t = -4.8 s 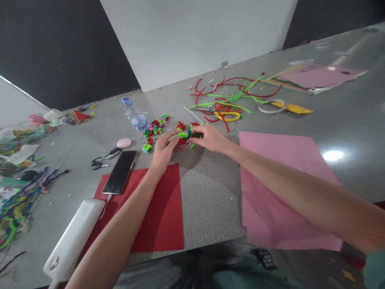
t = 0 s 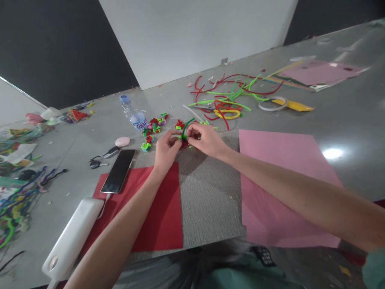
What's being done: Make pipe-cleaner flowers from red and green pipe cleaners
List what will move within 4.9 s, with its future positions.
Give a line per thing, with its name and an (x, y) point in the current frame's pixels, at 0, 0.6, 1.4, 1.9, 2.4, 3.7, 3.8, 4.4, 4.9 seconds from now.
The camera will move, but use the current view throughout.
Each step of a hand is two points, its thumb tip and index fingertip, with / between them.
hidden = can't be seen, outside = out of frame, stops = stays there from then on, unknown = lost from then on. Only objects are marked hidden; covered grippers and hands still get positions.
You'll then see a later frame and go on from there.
left hand: (183, 142)/(182, 136) (181, 139)/(184, 135) (184, 138)/(183, 135) (186, 141)/(182, 142) (184, 143)/(183, 143) (181, 144)/(185, 148) (181, 144)/(186, 147) (181, 145)/(182, 152) (183, 142)/(186, 148)

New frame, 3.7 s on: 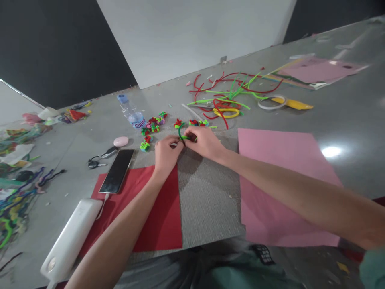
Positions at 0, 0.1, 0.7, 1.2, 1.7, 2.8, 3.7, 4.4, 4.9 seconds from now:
left hand: (180, 143)/(184, 147) (180, 143)/(185, 146) (180, 145)/(181, 151) (182, 142)/(185, 147) (184, 143)/(184, 147) (182, 143)/(181, 139) stops

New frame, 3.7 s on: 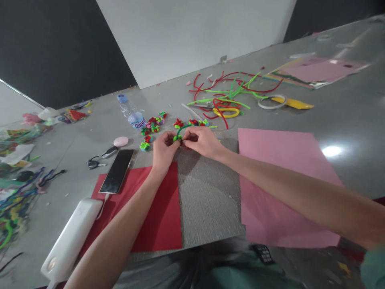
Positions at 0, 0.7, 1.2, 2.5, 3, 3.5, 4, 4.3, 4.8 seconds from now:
red and green pipe-cleaner flower with dark green stem: (179, 138) (178, 138) (179, 138) (184, 143) stops
left hand: (179, 143)/(178, 138) (180, 142)/(179, 138) (180, 143)/(180, 139) (178, 144)/(185, 140) (184, 141)/(186, 141) (186, 142)/(187, 141) (184, 140)/(183, 140) (185, 141)/(182, 138) (185, 141)/(184, 140)
right hand: (184, 143)/(186, 143) (181, 145)/(184, 141) (184, 145)/(184, 141) (184, 129)/(190, 130) (184, 130)/(189, 131) (184, 134)/(188, 136) (190, 137)/(184, 139) stops

